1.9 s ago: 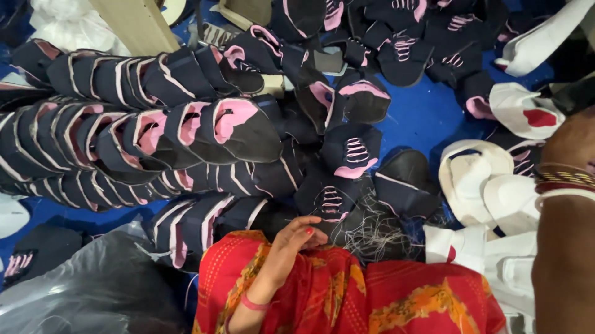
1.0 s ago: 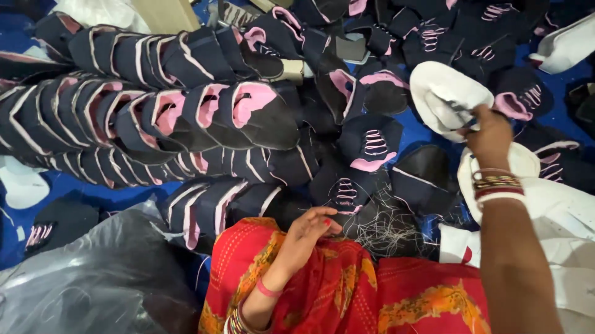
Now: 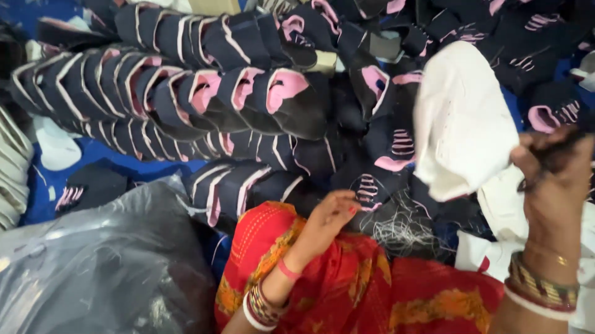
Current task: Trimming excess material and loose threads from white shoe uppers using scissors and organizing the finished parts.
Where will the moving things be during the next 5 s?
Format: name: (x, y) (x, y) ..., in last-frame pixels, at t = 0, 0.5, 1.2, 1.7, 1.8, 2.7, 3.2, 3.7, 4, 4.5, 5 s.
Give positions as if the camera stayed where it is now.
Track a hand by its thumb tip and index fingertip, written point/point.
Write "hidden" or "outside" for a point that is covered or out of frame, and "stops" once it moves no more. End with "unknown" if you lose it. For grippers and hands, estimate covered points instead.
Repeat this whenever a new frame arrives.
black-handled scissors: (556, 153) (484, 236) (437, 259) (461, 260) (468, 264) (438, 266) (433, 257) (473, 224) (461, 223) (408, 261) (394, 267)
white shoe upper with red heel: (462, 121) (392, 213) (376, 232) (375, 235) (374, 232) (374, 239) (376, 237) (407, 197) (400, 184) (385, 185) (384, 186)
left hand: (351, 212)/(354, 195) (360, 212)/(362, 191) (356, 212)/(360, 197) (355, 213)/(358, 199) (355, 212)/(358, 198) (357, 216)/(360, 200) (360, 220)/(362, 201) (367, 224)/(354, 195) (372, 228)/(373, 209) (355, 209)/(347, 191) (357, 205)/(347, 188)
right hand: (513, 155)/(546, 150) (441, 252)/(458, 243) (444, 283)/(461, 265) (450, 284)/(457, 263) (449, 286)/(460, 266) (443, 285)/(452, 267) (432, 280)/(442, 262) (428, 242)/(434, 221) (409, 238)/(431, 222) (404, 287)/(428, 266) (395, 295)/(413, 274)

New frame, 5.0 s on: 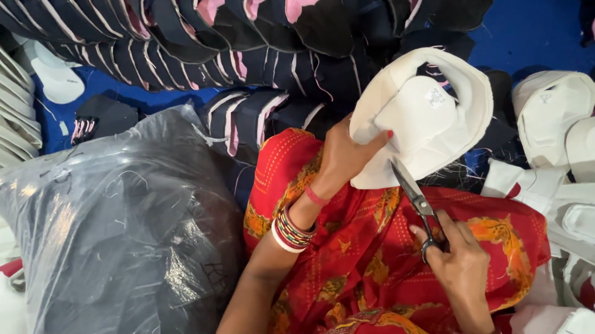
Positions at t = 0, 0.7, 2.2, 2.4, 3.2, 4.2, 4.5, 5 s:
black-handled scissors: (420, 203) (411, 198) (541, 207) (530, 189) outside (572, 143) (502, 147) (456, 174)
white shoe upper with red heel: (420, 116) (425, 131) (483, 131) (470, 141) hidden hidden hidden hidden
white shoe upper with red heel: (550, 113) (550, 113) (550, 113) (550, 113) (550, 113) (464, 119) (397, 120) (392, 123)
left hand: (388, 134)/(377, 115) (375, 126)/(375, 123) (384, 144)/(396, 124) (393, 151)/(396, 130) (390, 170)/(403, 158) (411, 173)/(409, 133) (400, 154)/(382, 135) (400, 146)/(378, 129)
right hand: (418, 230)/(440, 211) (405, 223)/(424, 203) (484, 215)/(504, 201) (472, 212)/(499, 186) outside (486, 152)/(513, 153) (449, 171)/(477, 157) (447, 195)/(471, 182)

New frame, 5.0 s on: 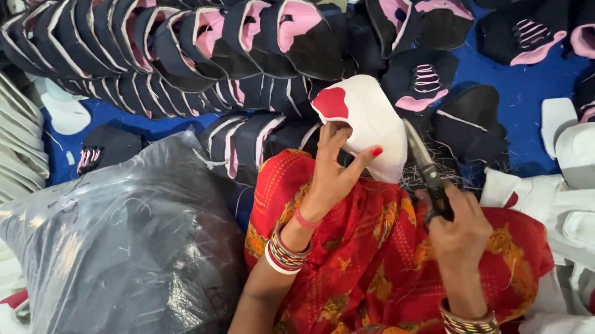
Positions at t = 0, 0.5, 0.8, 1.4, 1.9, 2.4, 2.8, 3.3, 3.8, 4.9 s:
black-handled scissors: (430, 175) (474, 178) (513, 172) (532, 185) (523, 161) (436, 187) (428, 192) (426, 195) (413, 190) (497, 147)
white shoe upper with red heel: (364, 125) (367, 130) (399, 143) (426, 139) (419, 141) (399, 141) (407, 150) (403, 146) (406, 146) (397, 147)
left hand: (377, 151)/(357, 136) (323, 121)/(333, 107) (355, 138)/(360, 126) (338, 133)/(344, 117) (376, 183)/(372, 142) (370, 174)/(366, 131) (378, 184)/(376, 140) (378, 179)/(374, 137) (383, 185)/(382, 142) (347, 171)/(372, 156)
right hand: (424, 196)/(444, 182) (434, 198)/(453, 188) (453, 181)/(481, 174) (487, 187)/(505, 171) (493, 163)/(507, 155) (464, 212)/(463, 197) (446, 206)/(450, 193) (444, 207)/(450, 197) (431, 204)/(433, 189) (433, 151)/(463, 143)

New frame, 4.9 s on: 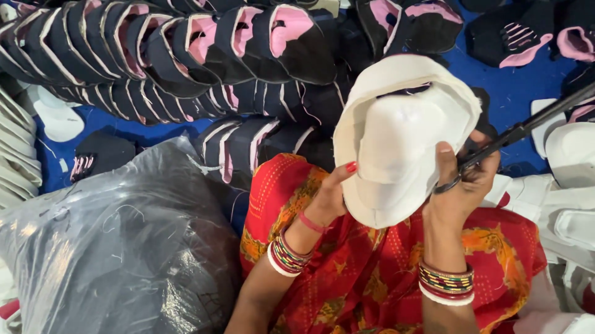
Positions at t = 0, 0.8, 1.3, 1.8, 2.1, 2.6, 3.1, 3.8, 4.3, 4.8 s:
black-handled scissors: (507, 139) (425, 178) (436, 163) (433, 159) (433, 157) (437, 178) (498, 150) (465, 193) (426, 198) (445, 187)
white shoe upper with red heel: (404, 139) (414, 121) (410, 120) (410, 120) (416, 124) (405, 121) (400, 129) (401, 110) (382, 108) (388, 110)
left hand: (352, 164)/(377, 149) (381, 173)/(389, 146) (378, 169)/(385, 142) (378, 169)/(387, 142) (380, 173)/(390, 144) (375, 164)/(381, 135) (369, 147)/(381, 124) (386, 173)/(374, 109) (374, 140)/(353, 105) (383, 149)/(363, 111)
right hand: (441, 143)/(471, 135) (435, 211)/(443, 184) (423, 182)/(449, 169) (434, 183)/(450, 163) (442, 193)/(452, 162) (419, 193)/(432, 182) (439, 159)/(466, 151) (439, 195)/(460, 184) (423, 209)/(447, 200) (424, 196)/(455, 191)

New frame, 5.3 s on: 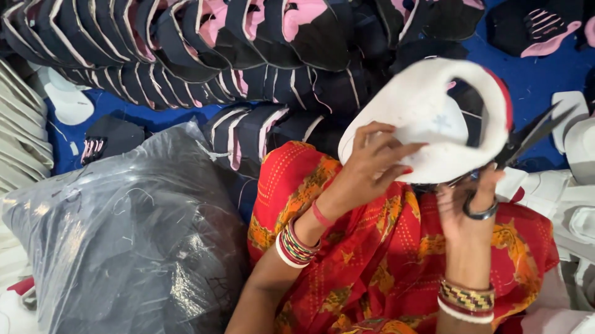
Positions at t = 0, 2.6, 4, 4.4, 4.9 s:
black-handled scissors: (511, 148) hidden (447, 164) (439, 149) (497, 181)
white shoe upper with red heel: (428, 121) outside outside outside outside
right hand: (490, 173)/(474, 155) outside (421, 178)/(441, 167) (421, 168)/(429, 166) outside

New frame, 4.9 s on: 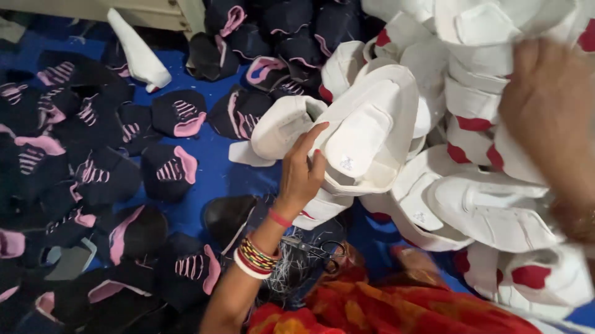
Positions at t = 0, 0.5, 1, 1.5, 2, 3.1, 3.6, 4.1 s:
white shoe upper with red heel: (364, 132) (353, 184) (354, 204) (361, 213) (347, 206) (383, 207) (373, 225) (364, 242)
white shoe upper with red heel: hidden outside outside outside outside (568, 266) (345, 197) (355, 185)
white shoe upper: hidden (554, 330) (554, 330) (554, 330) (554, 330) (554, 330) outside (536, 208)
left hand: (315, 150)/(323, 121) (321, 200)/(328, 182) (325, 216)/(338, 202) (335, 226)/(345, 213) (326, 222)/(336, 209) (366, 225)/(361, 197) (323, 202)/(338, 206) (337, 186)/(333, 189)
right hand: (510, 102)/(509, 91) (527, 73)/(529, 74) (452, 333)/(453, 323) outside outside (587, 318)/(558, 291) outside outside

